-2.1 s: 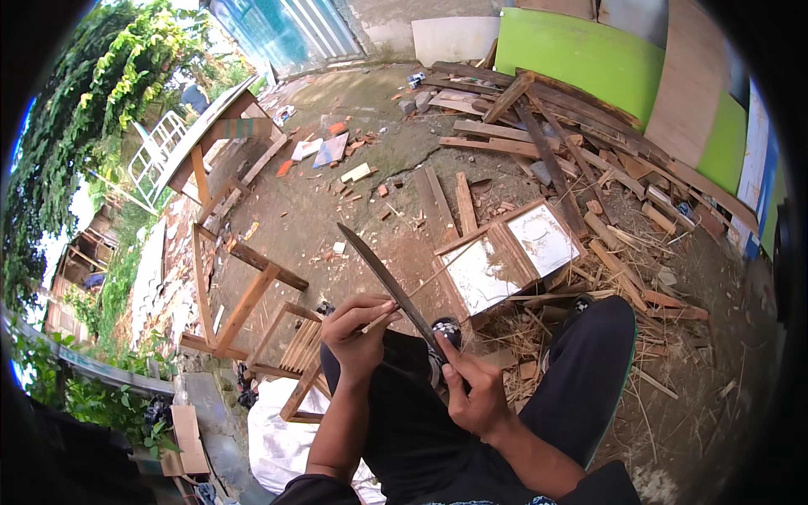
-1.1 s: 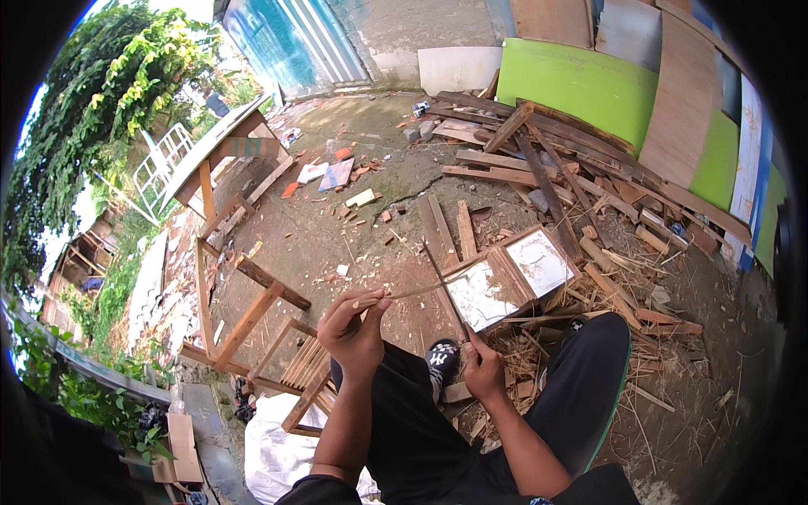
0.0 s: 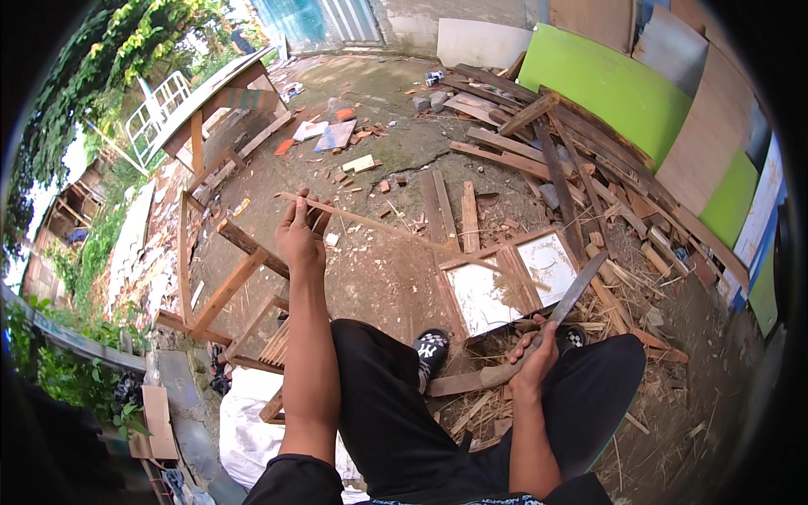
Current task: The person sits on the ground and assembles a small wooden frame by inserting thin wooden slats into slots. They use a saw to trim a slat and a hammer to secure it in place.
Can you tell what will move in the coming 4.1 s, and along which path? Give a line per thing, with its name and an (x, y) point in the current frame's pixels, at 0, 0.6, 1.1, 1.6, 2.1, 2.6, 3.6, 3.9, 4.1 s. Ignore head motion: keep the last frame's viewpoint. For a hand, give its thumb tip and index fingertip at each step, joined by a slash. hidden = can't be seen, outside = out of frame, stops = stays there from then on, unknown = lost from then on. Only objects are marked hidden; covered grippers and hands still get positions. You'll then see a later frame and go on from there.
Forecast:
thin wooden slat: (410, 237) (417, 253) (403, 269) (337, 326) (297, 372) (284, 400) (399, 349) (423, 323) (426, 322)
machete with wooden handle: (555, 318) (567, 317) (566, 315) (525, 301) (480, 314) (455, 353) (415, 374) stops
small slatted wooden frame: (268, 347) (268, 347) (268, 347) (268, 347) (268, 347) (268, 347) (268, 347) (296, 374) (296, 372)
left hand: (297, 198)/(306, 191) (319, 197)/(328, 191) (283, 230)/(276, 224) (188, 335)/(190, 326) (201, 392)/(207, 388) (208, 414)/(214, 410) (316, 421)/(307, 426) (318, 406)/(311, 408) (327, 402)/(316, 401)
right hand: (555, 323)/(537, 318) (547, 317)/(545, 318) (547, 305)/(543, 306) (508, 297)/(510, 285) (460, 318)/(458, 305) (455, 360)/(463, 365) (401, 346)/(395, 349) (404, 338)/(406, 334) (409, 335)/(410, 331)

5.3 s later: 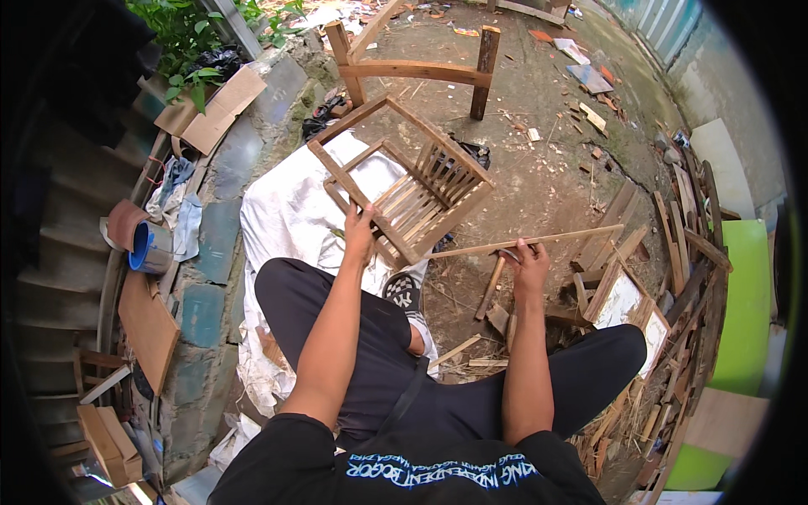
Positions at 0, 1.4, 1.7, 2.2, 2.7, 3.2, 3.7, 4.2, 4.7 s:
thin wooden slat: (528, 242) (570, 265) (545, 254) (526, 245) (511, 248) (497, 249) stops
small slatted wooden frame: (404, 183) (466, 216) stops
left hand: (371, 203)/(363, 191) (412, 190)/(412, 186) (405, 211)/(403, 201) (385, 220)/(392, 228) (402, 227)/(394, 230) stops
right hand: (520, 239)/(519, 237) (563, 258)/(561, 258) (537, 249)/(535, 250) (511, 239)/(511, 240) (505, 240)/(506, 246) (529, 252)/(527, 254) stops

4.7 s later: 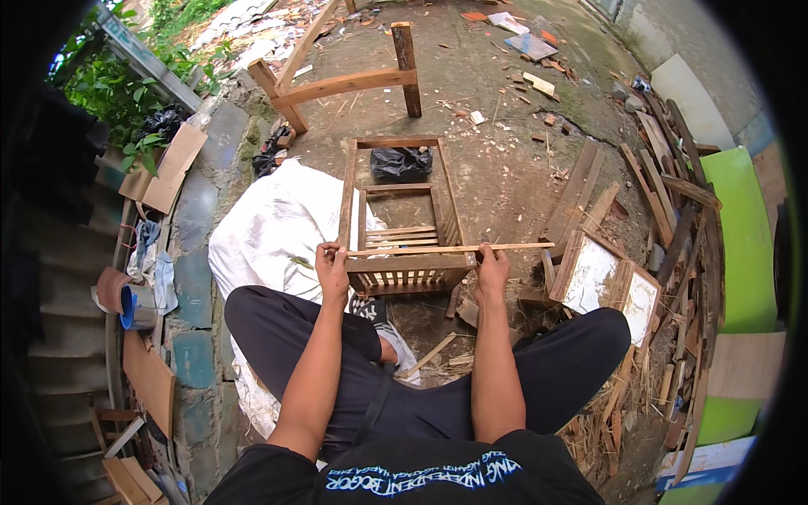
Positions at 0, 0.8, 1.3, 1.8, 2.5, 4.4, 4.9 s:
left hand: (344, 248)/(338, 246) (343, 247)/(339, 246) (344, 248)/(339, 246) (343, 249)/(338, 246) (467, 247)/(453, 243) (466, 255)/(449, 257) (465, 237)/(448, 241)
right hand: (480, 244)/(480, 243) (476, 243)/(480, 242) (477, 245)/(479, 244) (475, 243)/(477, 243) (471, 243)/(474, 245) (455, 296)/(459, 290) (446, 275)/(451, 264)

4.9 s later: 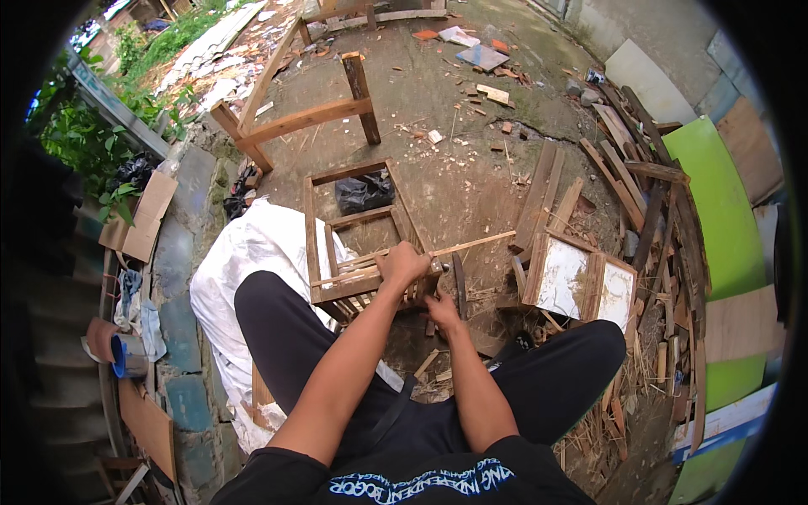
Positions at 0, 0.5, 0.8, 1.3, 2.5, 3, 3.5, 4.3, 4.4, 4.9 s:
thin wooden slat: (417, 258) (419, 240) (486, 209) (621, 226) (575, 308) (572, 296) (573, 301) stops
machete with wooden handle: (461, 290) (456, 278) (480, 282) (570, 320) (494, 277) stops
hand saw: hidden hidden hidden hidden (530, 404) (529, 403) (555, 424) (569, 347) stops
left hand: (432, 257)/(416, 263) (429, 239)/(413, 241) (488, 212)/(467, 211) (630, 239)/(612, 219) (582, 312)/(569, 303) (579, 302)/(566, 297) (583, 309)/(570, 306) stops
right hand: (420, 296)/(424, 284) (441, 284)/(455, 276) (490, 268)/(494, 257) (584, 323)/(586, 306) (478, 390)/(487, 394) (482, 391)/(484, 400) (544, 431)/(540, 428) (536, 397)/(523, 405) stops

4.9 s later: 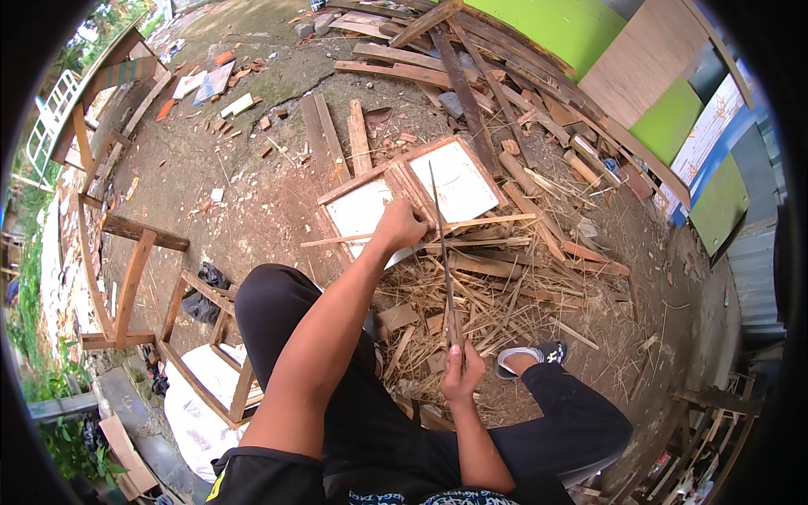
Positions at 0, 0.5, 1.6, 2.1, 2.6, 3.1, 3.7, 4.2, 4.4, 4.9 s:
hand saw: (448, 274) (448, 273) (451, 255) (452, 259) (454, 282) (454, 290) (457, 258) (455, 275) (453, 257) (451, 254)
right hand: (454, 346)/(451, 358) (458, 345)/(452, 355) (466, 331)/(462, 342) (449, 335)/(453, 345) (453, 360)/(455, 365) (453, 369)/(453, 373) (457, 334)/(461, 346) (456, 354)/(460, 364) (453, 341)/(456, 350) (450, 338)/(450, 343)

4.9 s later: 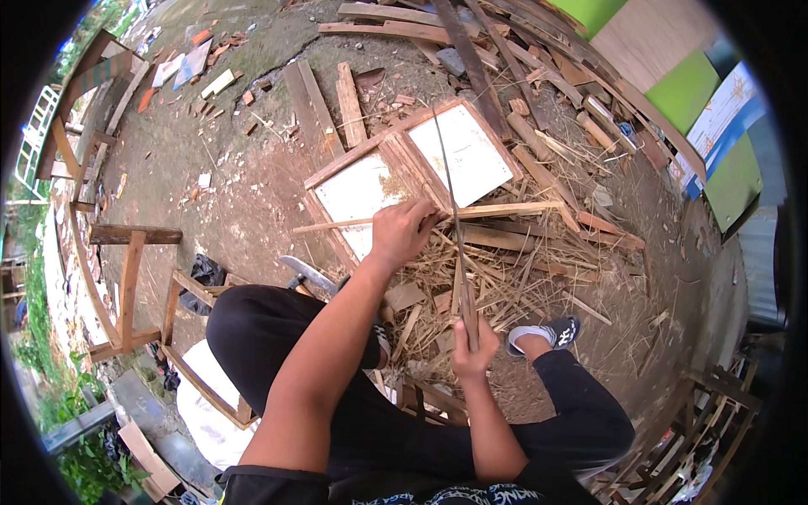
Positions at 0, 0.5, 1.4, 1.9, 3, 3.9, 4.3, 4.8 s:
hand saw: (458, 234) (463, 265) (463, 280) (466, 304) (496, 254) (463, 253) (467, 285) (466, 267)
right hand: (459, 327)/(459, 332) (463, 351)/(461, 356) (466, 362)/(468, 367) (465, 378)/(466, 380) (479, 335)/(485, 339) (470, 342)/(472, 347) (472, 372)/(473, 374) (471, 359)/(473, 365)

